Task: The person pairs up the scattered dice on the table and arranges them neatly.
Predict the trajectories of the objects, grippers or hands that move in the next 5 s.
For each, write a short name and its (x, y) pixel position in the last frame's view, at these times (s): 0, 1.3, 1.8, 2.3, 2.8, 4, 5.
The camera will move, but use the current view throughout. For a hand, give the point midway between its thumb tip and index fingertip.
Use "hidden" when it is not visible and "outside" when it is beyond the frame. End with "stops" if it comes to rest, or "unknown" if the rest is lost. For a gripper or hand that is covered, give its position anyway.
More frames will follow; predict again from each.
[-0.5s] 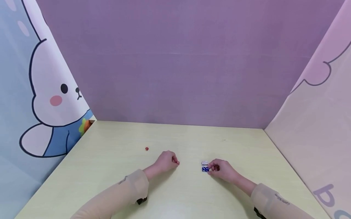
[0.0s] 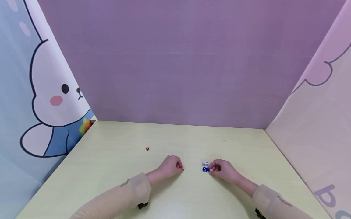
small red die: (183, 168) (202, 177) (208, 177) stops
left hand: (181, 171) (200, 180) (206, 179) (206, 179) (192, 162) (146, 147) (147, 150)
right hand: (209, 172) (211, 178) (210, 178) stops

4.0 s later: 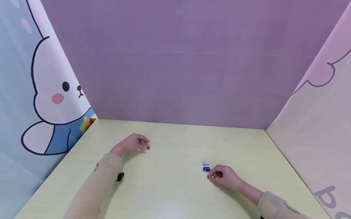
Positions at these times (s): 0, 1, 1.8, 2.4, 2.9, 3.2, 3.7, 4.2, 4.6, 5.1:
small red die: (148, 148) (150, 148) (157, 154) (162, 161) (169, 167) (174, 170) (184, 173) (193, 174) (199, 176) (205, 176)
left hand: (147, 146) (148, 149) (155, 156) (161, 163) (168, 170) (173, 173) (183, 176) (192, 177) (198, 178) (204, 179)

